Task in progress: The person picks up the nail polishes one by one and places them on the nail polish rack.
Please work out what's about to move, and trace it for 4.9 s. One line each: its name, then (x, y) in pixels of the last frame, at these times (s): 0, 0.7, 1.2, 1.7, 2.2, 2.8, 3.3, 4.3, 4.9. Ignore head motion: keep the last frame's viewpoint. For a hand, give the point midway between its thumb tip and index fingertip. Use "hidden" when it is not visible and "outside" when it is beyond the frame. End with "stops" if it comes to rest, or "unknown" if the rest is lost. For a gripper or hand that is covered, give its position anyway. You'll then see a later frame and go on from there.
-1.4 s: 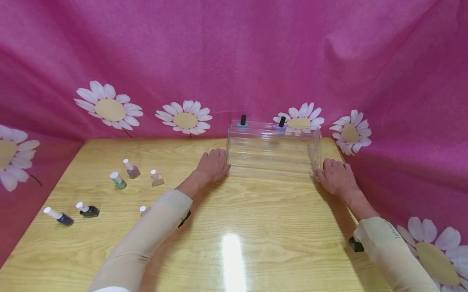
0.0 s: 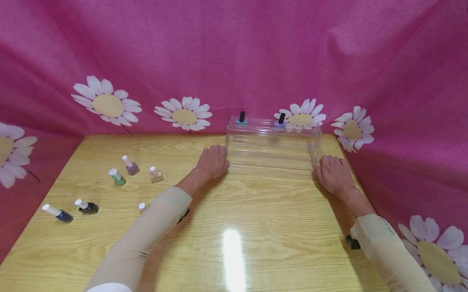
clear acrylic nail polish rack: (273, 147) (266, 147) (262, 147) (256, 148) (248, 148) (241, 149) (237, 149) (230, 150) (229, 150)
left hand: (227, 158) (220, 158) (217, 159) (211, 161) (204, 162) (197, 162) (192, 163) (186, 163) (170, 160)
right hand: (320, 166) (313, 166) (308, 165) (302, 164) (296, 164) (289, 163) (285, 163) (278, 166) (278, 166)

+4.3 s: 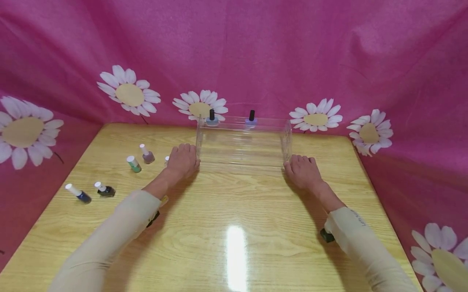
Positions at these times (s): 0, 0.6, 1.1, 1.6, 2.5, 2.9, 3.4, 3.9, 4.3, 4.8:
yellow nail polish with white cap: (165, 200) (165, 200) (165, 200) (165, 200) (161, 190) (170, 177) (190, 161) (216, 145) (242, 131) (267, 122)
left hand: (200, 157) (185, 151) (169, 176) (169, 193) (168, 188) (179, 175) (197, 159) (221, 143) (247, 131) (270, 120)

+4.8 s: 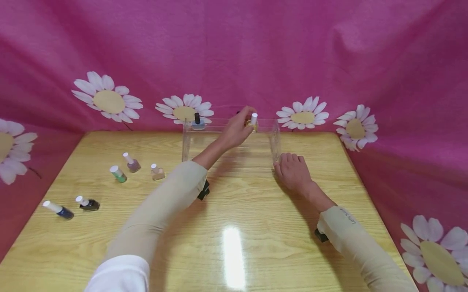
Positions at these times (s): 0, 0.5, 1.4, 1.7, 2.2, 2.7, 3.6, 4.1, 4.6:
yellow nail polish with white cap: (252, 123) (260, 116) (265, 121) stops
left hand: (257, 121) (264, 114) (268, 119) (269, 121) (271, 119) (270, 113) (226, 133) (182, 150) (164, 165)

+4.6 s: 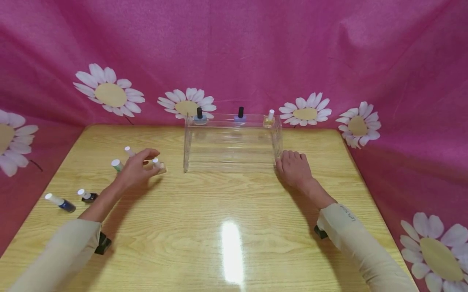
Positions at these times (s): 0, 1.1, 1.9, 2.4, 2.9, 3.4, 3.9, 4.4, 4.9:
beige nail polish with white cap: (159, 166) (161, 160) (177, 133) (193, 124) (198, 126) (200, 130) stops
left hand: (166, 160) (168, 158) (184, 133) (199, 125) (203, 126) (206, 129) (206, 129) (206, 131) (183, 126)

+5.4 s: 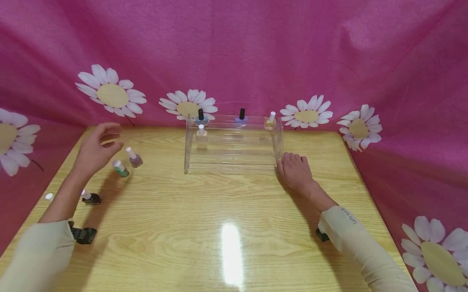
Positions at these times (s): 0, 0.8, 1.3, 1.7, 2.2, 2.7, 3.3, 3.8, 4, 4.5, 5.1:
navy blue nail polish with white cap: (53, 200) (53, 200) (53, 200) (53, 200) (61, 202) (50, 190) (65, 161) (113, 141) (133, 135) (175, 128) (206, 125)
left hand: (130, 135) (67, 181) (71, 190) (74, 193) (76, 196) (69, 188) (76, 158) (119, 139) (137, 133) (176, 125) (208, 122)

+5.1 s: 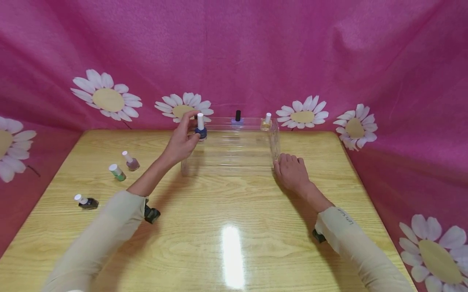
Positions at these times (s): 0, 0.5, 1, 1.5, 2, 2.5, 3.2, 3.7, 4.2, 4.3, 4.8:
navy blue nail polish with white cap: (200, 127) (220, 128) (230, 127) (234, 130) (235, 132) stops
left hand: (204, 125) (223, 126) (232, 126) (235, 128) (236, 131) (238, 134) (238, 132) (222, 128) (170, 134) (159, 137) (106, 160)

